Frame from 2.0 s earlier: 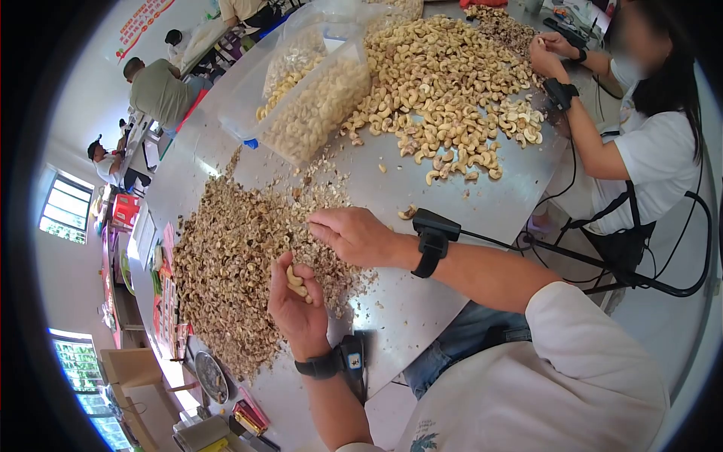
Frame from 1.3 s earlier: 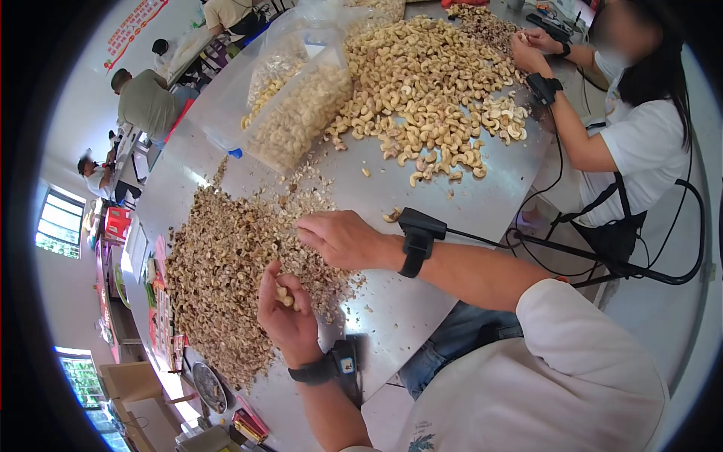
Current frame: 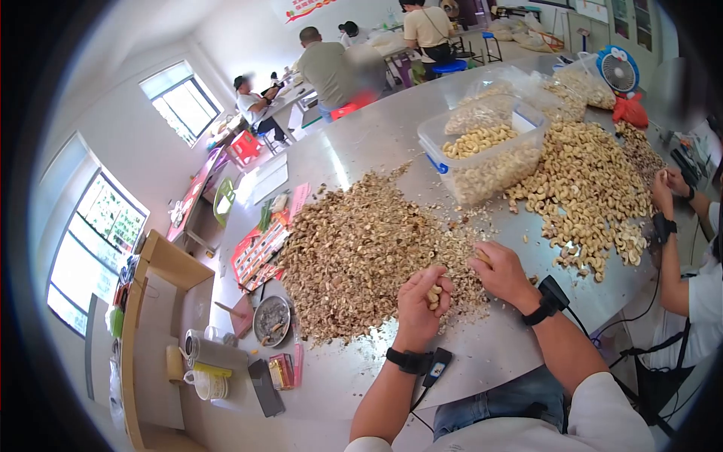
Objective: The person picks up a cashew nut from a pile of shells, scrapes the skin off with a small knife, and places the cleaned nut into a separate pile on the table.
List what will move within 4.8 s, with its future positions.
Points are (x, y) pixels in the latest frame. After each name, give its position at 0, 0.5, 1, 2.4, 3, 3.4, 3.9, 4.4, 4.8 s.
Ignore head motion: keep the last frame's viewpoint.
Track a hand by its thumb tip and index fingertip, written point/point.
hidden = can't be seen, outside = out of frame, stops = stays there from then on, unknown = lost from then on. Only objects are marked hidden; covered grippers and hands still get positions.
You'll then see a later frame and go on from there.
small wooden-handled knife: (481, 255) (482, 256) (483, 256) (510, 234) (566, 223) (558, 231) (472, 252) (499, 236) (454, 272)
pale cashew nut: hidden hidden hidden hidden hidden (537, 239) (455, 270) (445, 272) (441, 272)
left hand: (429, 270)/(443, 272) (431, 270)/(445, 272) (433, 270)/(444, 270) (433, 269)/(442, 269) (432, 267)/(444, 267) (452, 276)/(456, 270) (454, 280)/(454, 264) (440, 275)/(446, 261) (435, 273)/(441, 260)
right hand: (474, 260)/(476, 247) (474, 262)/(478, 253) (475, 260)/(482, 254) (498, 238)/(506, 236) (567, 230)/(572, 229) (546, 229)/(541, 230) (459, 258)/(460, 265) (482, 238)/(495, 243) (461, 277)/(467, 277)

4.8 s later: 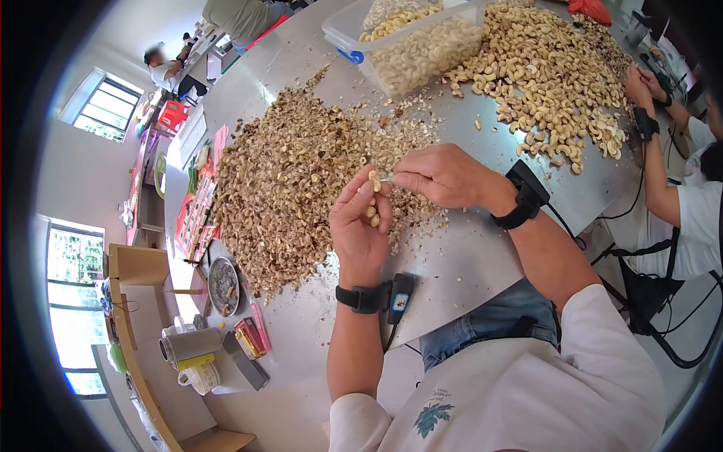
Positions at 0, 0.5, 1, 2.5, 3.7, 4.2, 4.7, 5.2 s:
small wooden-handled knife: (390, 177) (391, 178) hidden (401, 148) hidden hidden hidden hidden
handful of peeled cashews: (372, 215) (373, 215) (370, 211) (365, 196) (371, 219) stops
left hand: (365, 184)/(371, 166) (367, 187)/(375, 169) (355, 184)/(373, 176) (387, 186)/(377, 167) (369, 179)/(378, 177) (369, 180)/(383, 186) stops
right hand: (399, 183)/(409, 180) (401, 179)/(409, 173) (471, 91)/(479, 97) (382, 166)/(386, 169) (411, 130)/(416, 144) (413, 136)/(415, 143) (418, 127)/(421, 145) (416, 130)/(417, 144)

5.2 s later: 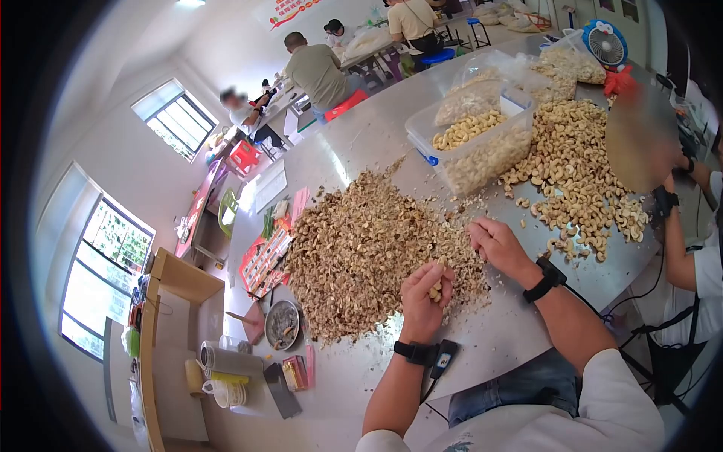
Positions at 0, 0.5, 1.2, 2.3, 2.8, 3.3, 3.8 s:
right hand: (473, 228)/(473, 239) (473, 227)/(470, 237) (472, 228)/(475, 241) (468, 234)/(469, 239) (465, 241)/(464, 239) (455, 263)/(455, 258) (462, 251)/(461, 243)

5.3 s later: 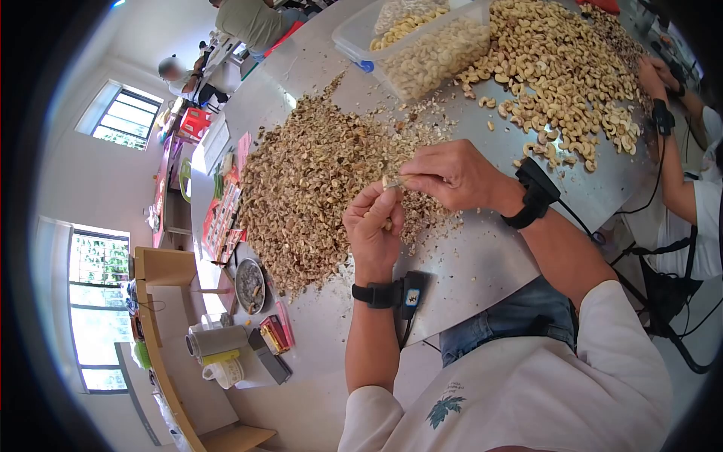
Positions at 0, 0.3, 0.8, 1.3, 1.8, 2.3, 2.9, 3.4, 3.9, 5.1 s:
small wooden-handled knife: (403, 179) (408, 176) (416, 172) (424, 168) (420, 172) (415, 179) hidden hidden hidden hidden
pale cashew nut: (390, 182) (390, 185) (388, 185) (405, 188) (403, 192) (397, 184) (401, 180) (395, 181) (384, 178) (379, 182)
left hand: (387, 193)/(389, 186) (389, 196)/(392, 186) (391, 194)/(395, 185) (402, 198)/(407, 191) (391, 196)/(400, 189) (389, 187)/(400, 175) (397, 192)/(403, 175) (396, 191)/(396, 171) (382, 189)/(382, 168) (377, 190)/(376, 170)
right hand: (414, 184)/(408, 175) (416, 174)/(413, 164) (419, 162)/(419, 155) (410, 183)/(427, 184) (410, 187)/(428, 189) (402, 197)/(422, 197) (401, 187)/(416, 196) (400, 175)/(418, 189) (408, 181)/(416, 181) (425, 149)/(431, 147)

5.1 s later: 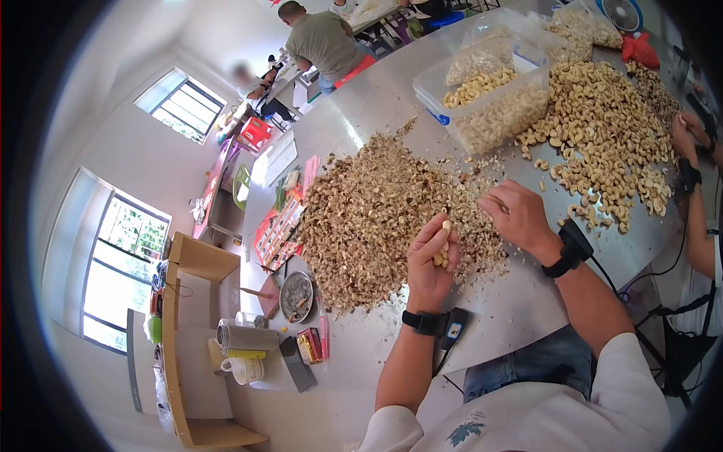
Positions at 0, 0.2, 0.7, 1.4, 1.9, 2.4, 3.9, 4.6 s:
handful of peeled cashews: (441, 257) (440, 256) (429, 250) (434, 253) (435, 253) (436, 254) (217, 383) (327, 98)
pale cashew nut: (446, 225) (445, 227) (429, 229) (437, 235) hidden hidden hidden hidden
left hand: (443, 232)/(444, 214) (440, 232)/(443, 217) (417, 229)/(430, 214) (426, 228)/(439, 222) (430, 229)/(441, 223) (428, 229)/(440, 227) (204, 364)/(189, 340) (341, 70)/(332, 58)
right hand: (487, 202)/(492, 201) (487, 204)/(494, 206) (490, 204)/(491, 200) (490, 216)/(491, 215) (491, 221)/(491, 218) (489, 217)/(491, 215) (500, 206)/(497, 197) (497, 202)/(499, 192)

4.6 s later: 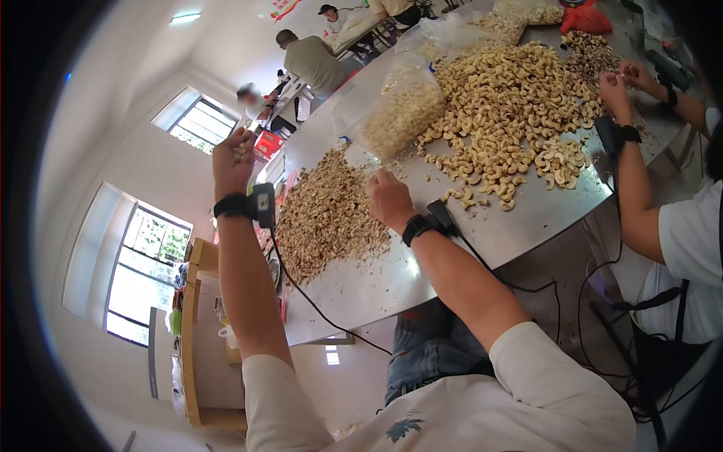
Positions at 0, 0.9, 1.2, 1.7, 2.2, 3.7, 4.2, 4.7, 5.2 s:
small wooden-handled knife: hidden hidden hidden (434, 194) (407, 189) (340, 204) (345, 203) (345, 207) (349, 209)
cashew nut with brown skin: hidden hidden (442, 202) (442, 202) hidden (349, 211) (356, 213) (362, 215) (364, 217)
left hand: (241, 137)/(242, 127) (304, 110)/(312, 110) (308, 171)/(316, 168) (320, 210)/(327, 209) (329, 218)/(334, 218) (329, 215)/(329, 205) (338, 219)/(335, 212) (345, 223)/(342, 217) (346, 220)/(345, 216)
right hand: (373, 195)/(374, 187) (395, 149)/(399, 152) (404, 111)/(408, 125) (428, 202)/(435, 195) (400, 199)/(410, 197) (333, 212)/(337, 207) (339, 210)/(343, 212) (341, 211)/(348, 212) (345, 215)/(353, 216)

